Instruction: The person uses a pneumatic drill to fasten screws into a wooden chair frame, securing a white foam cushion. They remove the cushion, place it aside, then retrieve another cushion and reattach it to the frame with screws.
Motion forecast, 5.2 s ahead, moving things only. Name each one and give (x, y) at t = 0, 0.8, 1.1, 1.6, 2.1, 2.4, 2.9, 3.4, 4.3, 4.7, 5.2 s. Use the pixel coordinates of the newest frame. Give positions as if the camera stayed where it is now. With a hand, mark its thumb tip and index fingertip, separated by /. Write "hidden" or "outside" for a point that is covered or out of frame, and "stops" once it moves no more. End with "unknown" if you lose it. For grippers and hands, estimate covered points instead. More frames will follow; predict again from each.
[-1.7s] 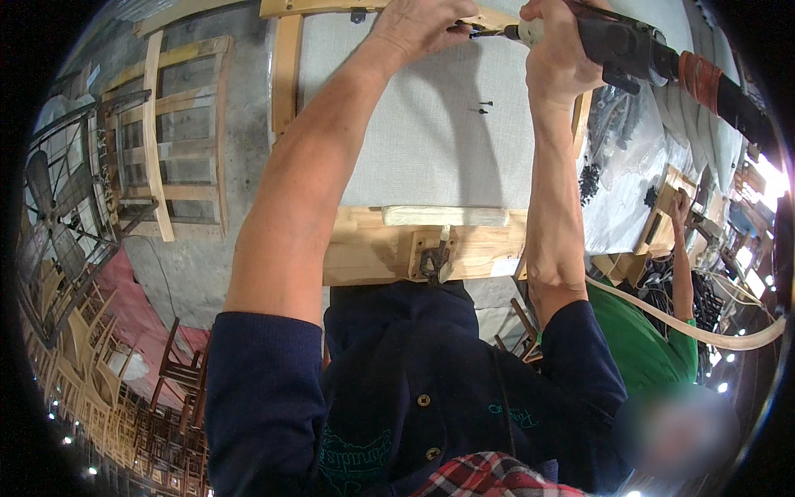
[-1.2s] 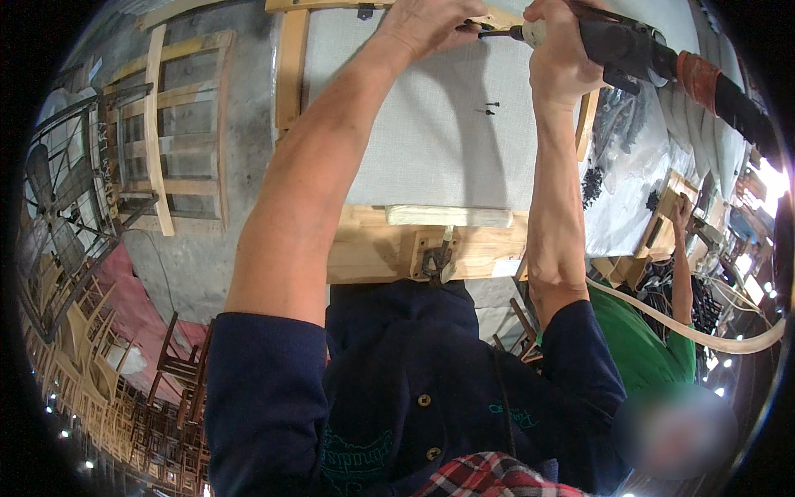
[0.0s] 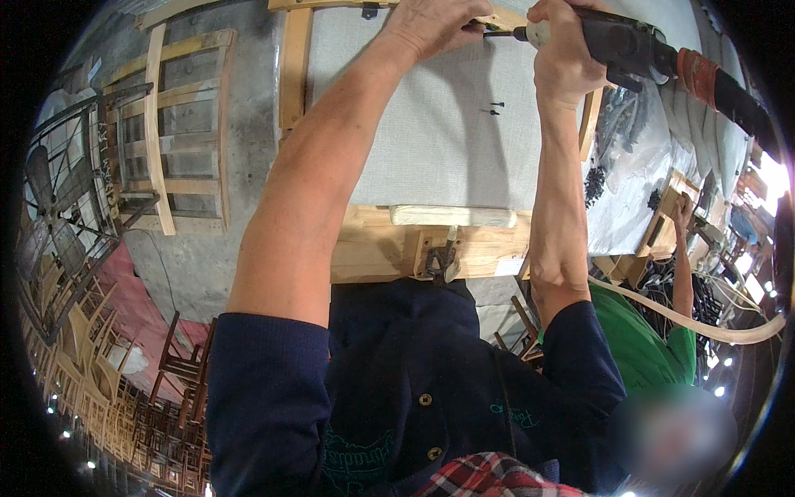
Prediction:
pneumatic drill with hose: (617, 43) (675, 139) (641, 269) (616, 304) (630, 318) (629, 313) (633, 314) (650, 274) (653, 187) (651, 169) (654, 141)
small black screw: (492, 112) (492, 112) (492, 112) (517, 133) (540, 155) (553, 168) (570, 176) (628, 156) (614, 83) stops
left hand: (473, 32)/(482, 16) (476, 30)/(485, 17) (467, 41)/(473, 17) (482, 112)/(473, 91) (522, 136)/(519, 130) (531, 145)/(534, 142) (550, 157)/(551, 145) (549, 80)/(557, 49) (552, 63)/(564, 46) (553, 62)/(566, 46) (551, 54)/(565, 44)
right hand: (557, 6)/outside (618, 67)/(621, 49) (603, 208)/(623, 210) (608, 263)/(629, 263) (634, 289)/(647, 280) (631, 282)/(647, 271) (635, 284)/(653, 278) (651, 240)/(666, 237) (635, 135)/(654, 142) (638, 119)/(653, 122) (628, 91)/(637, 89)

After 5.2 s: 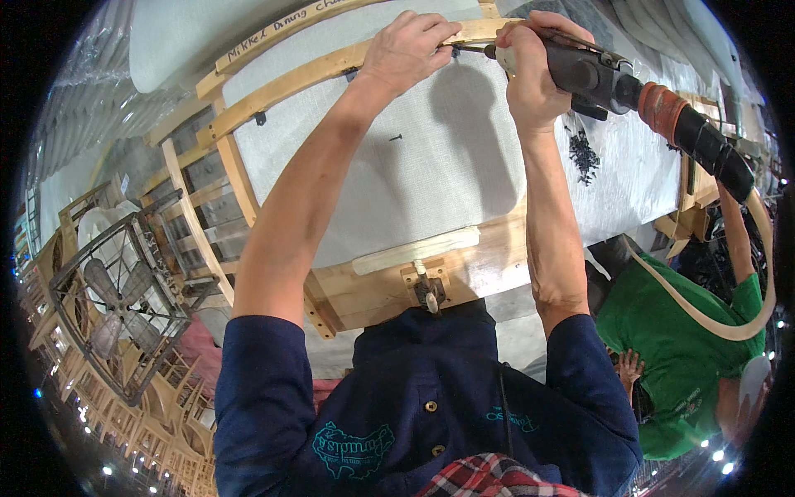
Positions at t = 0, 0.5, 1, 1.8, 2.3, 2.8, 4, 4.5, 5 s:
pneumatic drill with hose: (584, 72) (595, 67) (619, 105) (614, 121) (605, 111) (604, 95) (578, 34) stops
right hand: (516, 35)/(520, 25) (532, 30)/(548, 17) (558, 56)/(571, 44) (567, 70)/(587, 57) (558, 61)/(572, 48) (537, 52)/(536, 41) (508, 14)/outside stops

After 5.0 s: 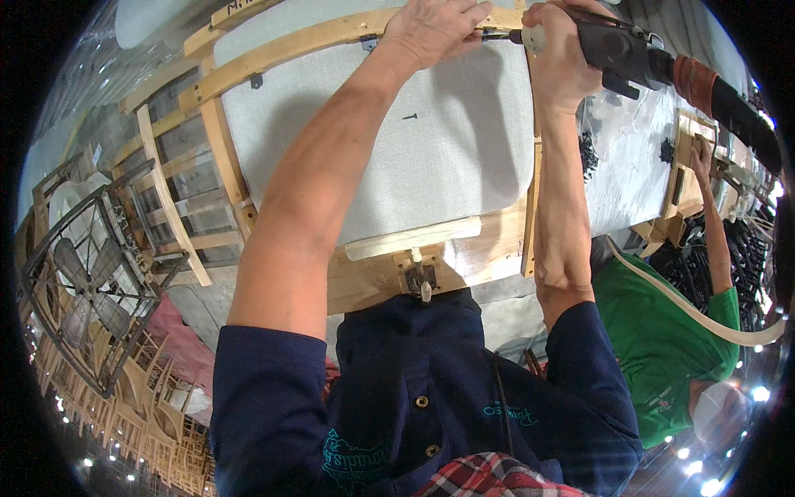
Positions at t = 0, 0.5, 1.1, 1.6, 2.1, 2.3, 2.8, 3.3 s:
pneumatic drill with hose: (614, 50) (614, 47) (614, 42) (672, 178) (637, 263) (645, 284) (600, 319) (546, 345)
small black screw: (410, 117) (410, 117) (410, 117) (410, 117) (415, 116) (429, 145) (408, 209) (411, 342)
left hand: (474, 40)/(485, 7) (475, 40)/(485, 7) (476, 40)/(489, 8) (438, 71)/(439, 43) (414, 112)/(410, 103) (422, 141)/(429, 127) (389, 195)/(402, 186) (376, 272)/(380, 269)
right hand: (549, 13)/(565, 1) (553, 11)/(565, 0) (549, 10)/outside (617, 106)/(627, 90) (617, 220)/(637, 197) (631, 243)/(647, 220) (578, 294)/(604, 284) (519, 340)/(534, 326)

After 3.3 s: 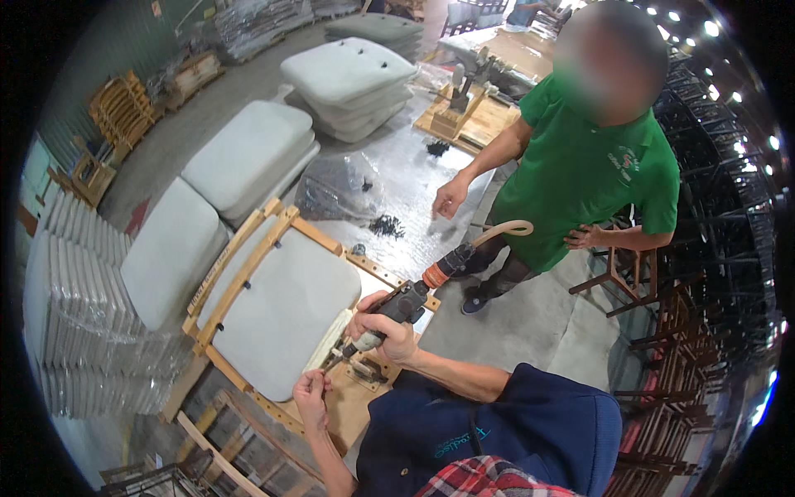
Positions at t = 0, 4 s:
pneumatic drill with hose: (397, 307) (431, 307)
small black screw: (323, 372) (346, 392)
right hand: (364, 319)/(361, 306) (414, 301)/(407, 292)

